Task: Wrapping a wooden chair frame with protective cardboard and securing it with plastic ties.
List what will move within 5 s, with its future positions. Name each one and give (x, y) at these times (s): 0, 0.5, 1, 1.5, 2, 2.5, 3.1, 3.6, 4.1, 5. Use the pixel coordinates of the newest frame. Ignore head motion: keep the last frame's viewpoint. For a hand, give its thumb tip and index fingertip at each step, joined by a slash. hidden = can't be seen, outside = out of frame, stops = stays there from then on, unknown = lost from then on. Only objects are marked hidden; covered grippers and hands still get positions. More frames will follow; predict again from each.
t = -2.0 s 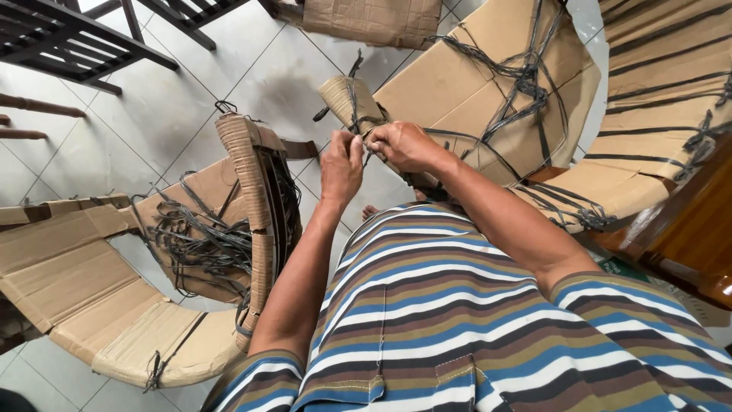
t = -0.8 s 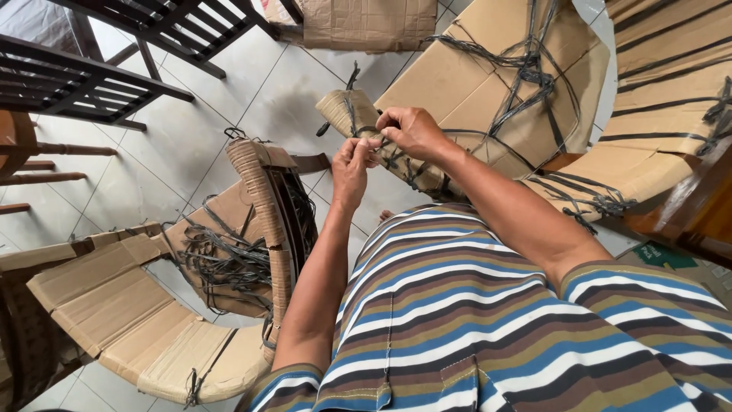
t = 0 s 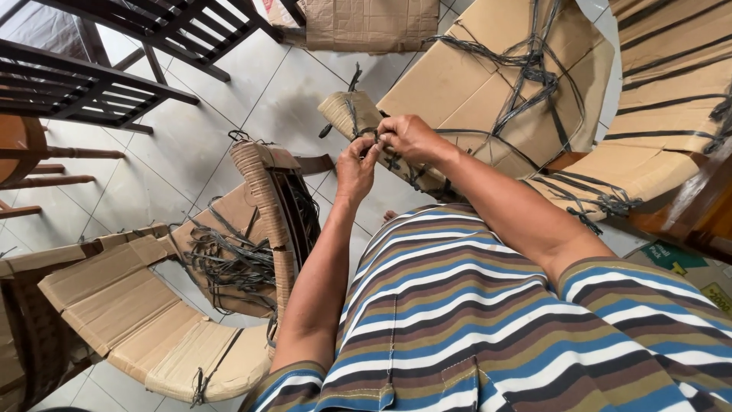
left hand: (379, 142)/(379, 141) (364, 136)/(370, 137) (375, 152)/(363, 135) (368, 151)/(359, 135) (367, 149)/(359, 133) (375, 146)/(372, 138) (371, 149)/(367, 138) (367, 157)/(368, 156) (372, 179)/(359, 166) (378, 299)/(374, 296)
right hand: (382, 138)/(376, 144) (376, 142)/(375, 141) (378, 138)/(374, 136) (379, 143)/(377, 142) (377, 145)/(376, 147) (376, 145)/(374, 146) (379, 142)/(378, 142) (387, 138)/(389, 140) (388, 159)/(390, 161) (517, 256)/(513, 257)

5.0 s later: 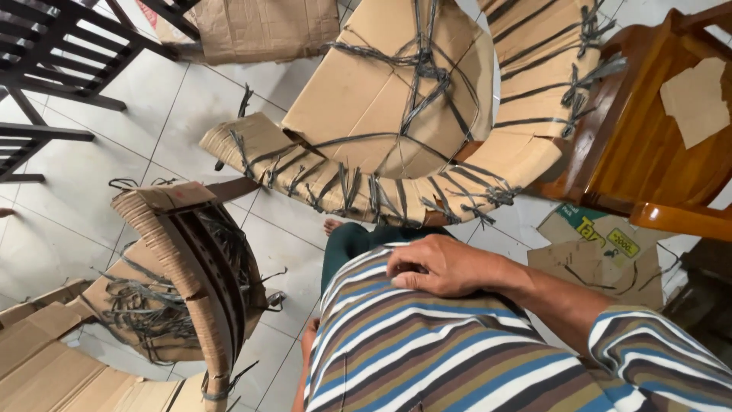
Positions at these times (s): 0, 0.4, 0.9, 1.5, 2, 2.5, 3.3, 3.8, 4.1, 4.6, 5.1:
dark plastic tie: (472, 94) (472, 94) (472, 94) (472, 94) (472, 94) (472, 94) (457, 71) (471, 87) (465, 172) (474, 146) (454, 198)
left hand: (316, 317)/(314, 315) (327, 334)/(327, 332) (350, 342)/(351, 340) (366, 198)/(343, 218) (363, 202)/(338, 222) (364, 204)/(340, 226) (361, 193)/(349, 211) (367, 187)/(332, 216) (502, 173)/(495, 157) (476, 191)/(467, 195) (505, 191)/(488, 207)
right hand: (391, 280)/(393, 278) (418, 299)/(414, 291) (430, 334)/(460, 339) (473, 207)/(462, 210) (441, 45)/(441, 43) (404, 117)/(415, 133) (434, 17)/(439, 26) (503, 7)/(499, 27) (495, 104)/(494, 128) (533, 49)/(534, 67) (523, 213)/(478, 186)

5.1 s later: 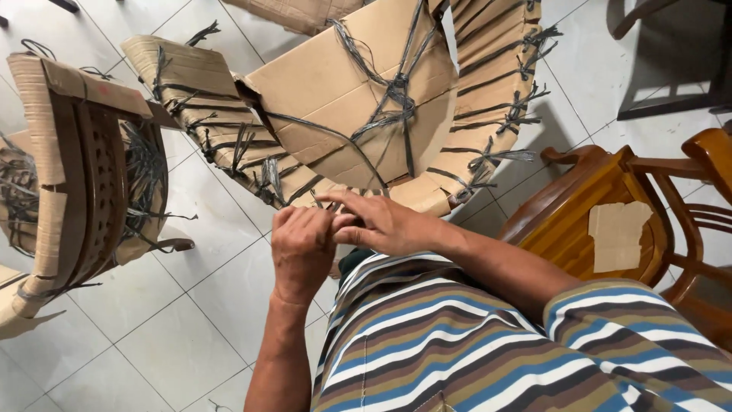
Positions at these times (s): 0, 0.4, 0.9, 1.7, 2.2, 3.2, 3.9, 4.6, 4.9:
dark plastic tie: (336, 213) (310, 250) (371, 248) (376, 253) (379, 253) (360, 253) (399, 139) (357, 176) (356, 196)
left hand: (349, 217)/(334, 226) (216, 251)/(239, 278) (259, 291)/(260, 290) (212, 250)/(242, 249) (179, 236)/(203, 248) (325, 230)/(336, 251) (249, 241)/(269, 243) (309, 226)/(310, 228) (318, 227)/(320, 232)
right hand: (333, 237)/(314, 198) (380, 236)/(378, 243) (464, 197)/(464, 198) (500, 221)/(510, 241) (538, 226)/(535, 243) (372, 231)/(347, 228) (398, 121)/(397, 128) (347, 167)/(349, 169) (343, 181)/(343, 184)

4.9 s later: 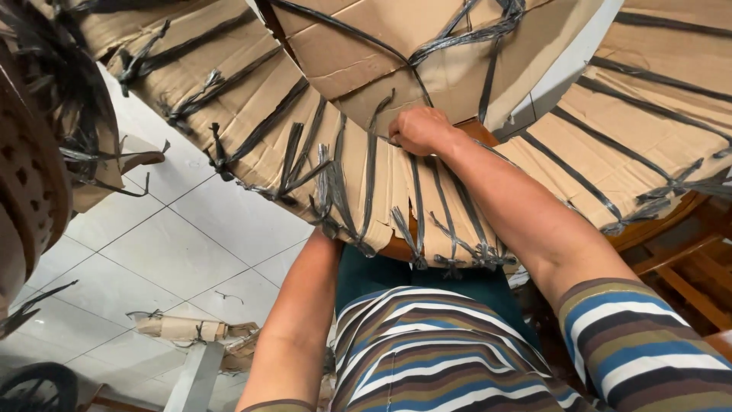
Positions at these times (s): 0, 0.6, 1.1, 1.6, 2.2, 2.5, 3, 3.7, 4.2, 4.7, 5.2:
dark plastic tie: (383, 124) (401, 134) (387, 217) (408, 307) (420, 318) (417, 316) (423, 296) (430, 282) (423, 277) (414, 297) (411, 293)
left hand: (350, 191)/(350, 193) (348, 206)/(351, 213) (325, 287)/(332, 299) (379, 350)/(387, 358) (413, 340)/(416, 331) (419, 342)/(421, 332) (434, 311)/(428, 294) (438, 290)/(434, 278) (416, 301)/(412, 291) (405, 303)/(407, 295) (397, 301)/(400, 297)
right hand: (393, 138)/(390, 138) (418, 121)/(424, 127) (473, 141)/(474, 142) (445, 272)/(467, 278) (423, 308)/(446, 295) (425, 304)/(444, 294) (425, 298)/(452, 289) (429, 281)/(436, 278) (431, 260)/(448, 253) (436, 295)/(448, 291) (436, 281)/(444, 280)

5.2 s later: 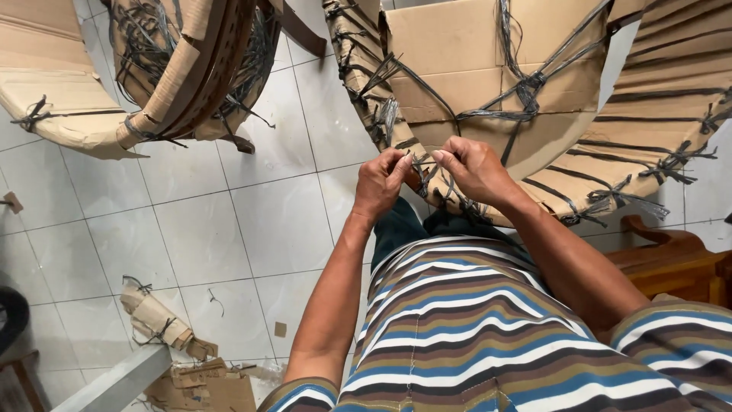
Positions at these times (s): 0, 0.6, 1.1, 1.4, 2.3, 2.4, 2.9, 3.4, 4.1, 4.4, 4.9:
dark plastic tie: (421, 160) (419, 160) (407, 153) (405, 156) (405, 171) (405, 166) (422, 165) (410, 158) (401, 153) stops
left hand: (411, 156)/(413, 163) (406, 154)/(408, 163) (407, 154)/(407, 160) (403, 155)/(407, 162) (408, 176)/(408, 183) (396, 175)/(399, 182) (394, 169)/(404, 172) (414, 164)/(413, 162) (401, 156)/(402, 158) (402, 155)/(403, 151) (400, 173)/(393, 151)
right hand: (439, 154)/(444, 163) (438, 155)/(444, 172) (414, 171)/(403, 143) (416, 171)/(408, 145) (409, 168)/(408, 172) (416, 157)/(413, 161) (454, 157)/(455, 159) (429, 137)/(419, 133) (408, 163)/(404, 160) (407, 163)/(404, 153) (408, 162)/(407, 162)

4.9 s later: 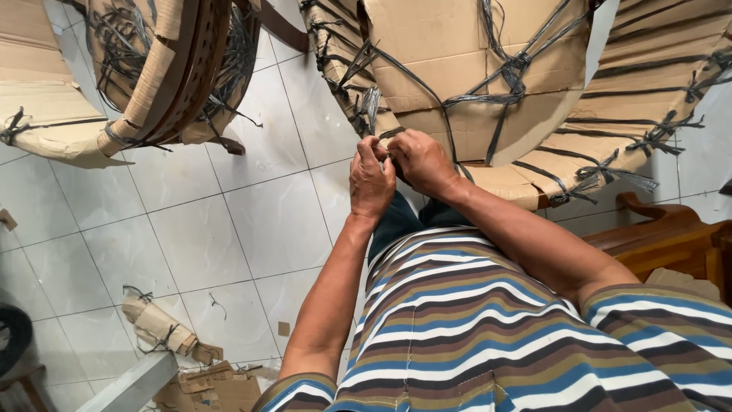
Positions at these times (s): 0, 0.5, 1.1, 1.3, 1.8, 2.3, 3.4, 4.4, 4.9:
dark plastic tie: (385, 142) (386, 152) (388, 157) (395, 157) (401, 171) hidden hidden hidden hidden
dark plastic tie: hidden hidden hidden hidden hidden hidden hidden (84, 99) outside
left hand: (387, 162)/(378, 140) (381, 157)/(381, 157) (380, 163)/(379, 165) (374, 175)/(374, 173) (398, 247)/(401, 250) (345, 244)/(349, 243) (52, 152)/(74, 181) (98, 153)/(87, 174) (49, 134)/(16, 155)
right hand: (394, 150)/(393, 150) (392, 153)/(392, 155) (393, 151)/(398, 154) (412, 148)/(418, 150) (467, 131)/(466, 123) (295, 143)/(296, 138) (146, 9)/(145, 11) (100, 119)/(108, 118) outside/(27, 51)

